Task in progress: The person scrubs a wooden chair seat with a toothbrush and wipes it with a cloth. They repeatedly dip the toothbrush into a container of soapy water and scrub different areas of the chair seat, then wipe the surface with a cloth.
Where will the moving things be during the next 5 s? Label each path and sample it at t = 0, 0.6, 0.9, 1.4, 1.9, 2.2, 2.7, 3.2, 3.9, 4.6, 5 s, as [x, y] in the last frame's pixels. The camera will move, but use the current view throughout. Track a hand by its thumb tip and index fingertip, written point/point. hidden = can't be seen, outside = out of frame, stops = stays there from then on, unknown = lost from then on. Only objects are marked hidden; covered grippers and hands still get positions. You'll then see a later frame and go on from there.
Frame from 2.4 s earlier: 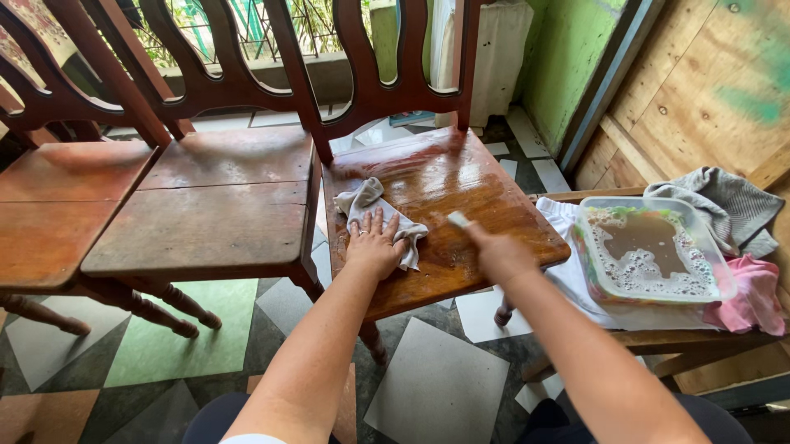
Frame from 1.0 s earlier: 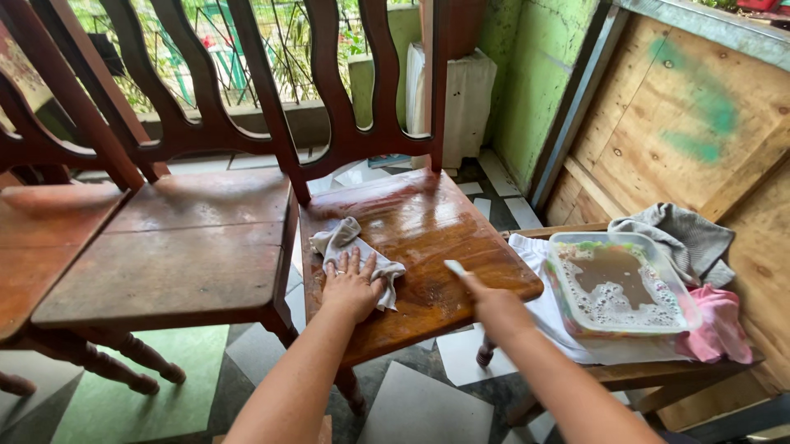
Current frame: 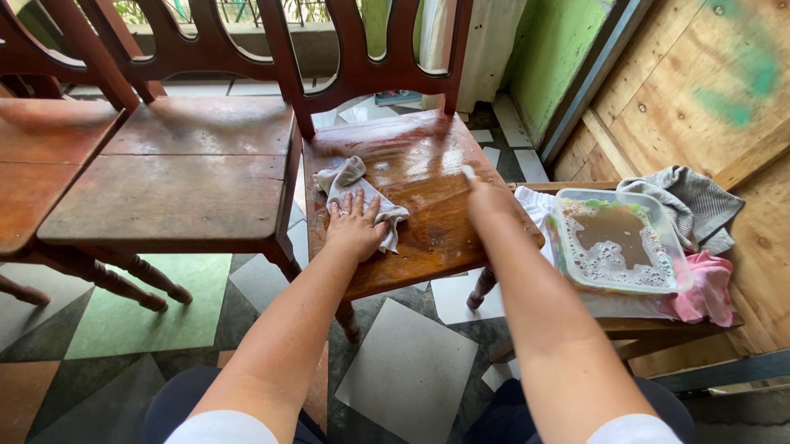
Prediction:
white and pink toothbrush: [473, 181] [457, 180] [458, 184] [448, 200] [435, 213] [500, 182] [495, 176] [434, 175] [333, 167] stops
small whitish-grey wiping cloth: [359, 197] [359, 197] [359, 197] [359, 197] [359, 197] [359, 197] [359, 197] [359, 197] [363, 204] [461, 175] [497, 202]
left hand: [386, 222]/[376, 193] [385, 220]/[375, 189] [386, 222]/[375, 192] [386, 221]/[375, 192] [387, 220]/[377, 192] [387, 222]/[378, 192] [387, 223]/[378, 193] [398, 228]/[397, 206] [334, 193]/[339, 202] [329, 190]/[330, 200] [330, 191]/[329, 198]
right hand: [473, 178]/[470, 189] [462, 183]/[459, 192] [472, 197]/[459, 190] [463, 211]/[447, 200] [452, 224]/[429, 211] [502, 183]/[500, 182] [495, 178]/[491, 174] [434, 183]/[429, 173] [362, 191]/[362, 179] [468, 176]/[471, 160] [505, 205]/[511, 182]

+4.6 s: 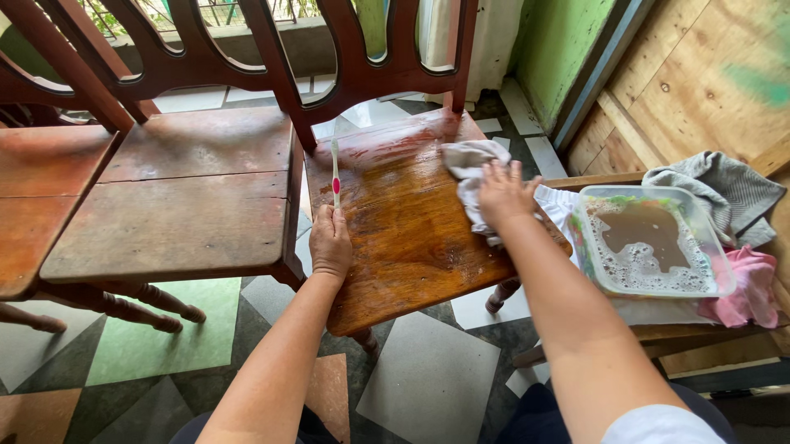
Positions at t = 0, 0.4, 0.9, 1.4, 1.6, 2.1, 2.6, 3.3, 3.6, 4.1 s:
white and pink toothbrush: [336, 185] [338, 183] [338, 180] [337, 181] [335, 185] [335, 182] [336, 182] [336, 175] [336, 174] [325, 173]
small whitish-grey wiping cloth: [478, 180] [518, 206] [434, 236] [363, 278] [426, 252] [500, 161] [467, 174] [458, 142] [391, 152] [429, 140]
right hand: [485, 180]/[487, 162] [526, 208]/[531, 183] [418, 273]/[415, 239] [367, 306]/[338, 301] [446, 265]/[425, 254] [523, 132]/[508, 118] [469, 176]/[468, 143] [455, 138]/[454, 120] [389, 141]/[381, 130] [423, 129]/[429, 107]

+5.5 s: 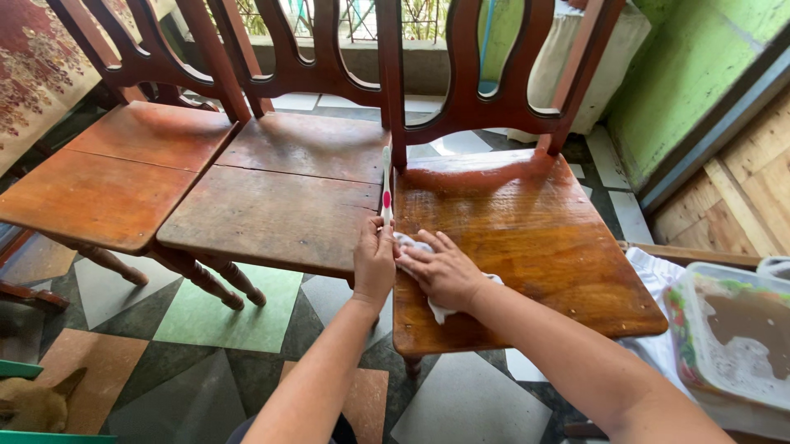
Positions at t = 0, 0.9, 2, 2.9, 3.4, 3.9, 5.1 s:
white and pink toothbrush: [386, 200] [381, 188] [426, 254] [522, 283] [479, 285] [442, 233] [434, 235]
small whitish-grey wiping cloth: [434, 274] [410, 184] [498, 255] stops
left hand: [389, 228]/[394, 226] [382, 217]/[389, 215] [429, 282]/[428, 281] [421, 297]/[420, 287] [432, 307]/[417, 285] [465, 322]/[444, 276] [487, 311]/[490, 262]
right hand: [417, 277]/[400, 257] [404, 195]/[391, 175] [452, 244]/[449, 231] [517, 294]/[520, 278] [484, 289]/[476, 281] [445, 229]/[448, 228] [437, 231]/[443, 229]

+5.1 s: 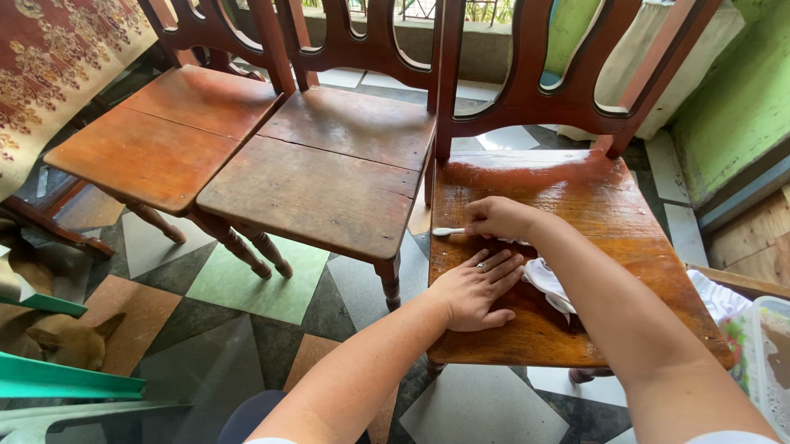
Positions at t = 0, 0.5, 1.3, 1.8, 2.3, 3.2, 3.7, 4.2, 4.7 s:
white and pink toothbrush: [464, 231] [466, 217] [464, 217] [464, 205] [461, 196] [501, 227] [483, 222] [473, 202] [481, 189]
right hand: [468, 226]/[474, 225] [472, 217]/[479, 216] [469, 218]/[476, 220] [461, 202]/[465, 198] [462, 201]/[466, 200] [510, 230]/[500, 222] [494, 213]/[493, 213] [480, 208]/[480, 208] [487, 194]/[488, 194]

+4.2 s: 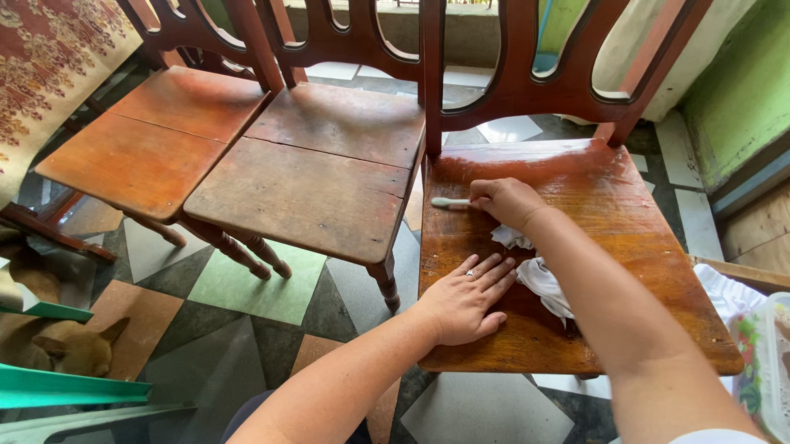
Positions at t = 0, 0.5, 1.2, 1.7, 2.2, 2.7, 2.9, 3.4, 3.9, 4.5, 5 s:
white and pink toothbrush: [467, 202] [475, 188] [468, 230] [459, 219] [459, 219] [459, 208] [465, 175] [451, 187] [462, 205] [465, 174] [474, 166]
right hand: [475, 208]/[475, 208] [482, 193]/[483, 192] [478, 227]/[477, 229] [470, 217]/[468, 216] [471, 215]/[469, 212] [469, 207]/[471, 204] [470, 185]/[471, 184] [460, 191]/[459, 193] [475, 206]/[477, 206] [471, 181]/[475, 180] [469, 168]/[484, 173]

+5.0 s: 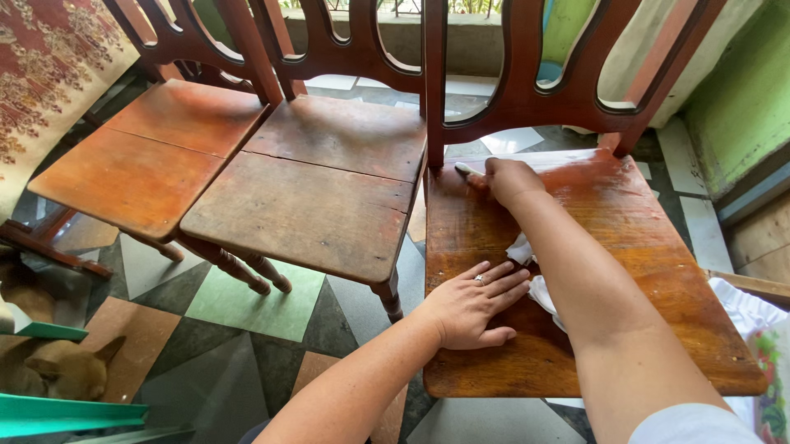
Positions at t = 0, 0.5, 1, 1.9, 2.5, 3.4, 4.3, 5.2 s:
white and pink toothbrush: [478, 178] [555, 176] outside outside outside outside outside hidden
small whitish-grey wiping cloth: [538, 285] [538, 285] [538, 285] [538, 285] [456, 220] [441, 228] [629, 213] [507, 191]
left hand: [513, 332]/[524, 277] [515, 334]/[529, 280] [511, 331]/[525, 279] [517, 329]/[526, 266] [514, 333]/[514, 259] [516, 332]/[508, 253] [505, 292]/[464, 232] [450, 236]/[426, 211]
right hand: [471, 177]/[486, 183] [555, 174]/[562, 173] outside [665, 282]/[665, 257] [466, 223]/[439, 209] [442, 253]/[432, 241] [639, 204]/[640, 188] [495, 185]/[485, 163]

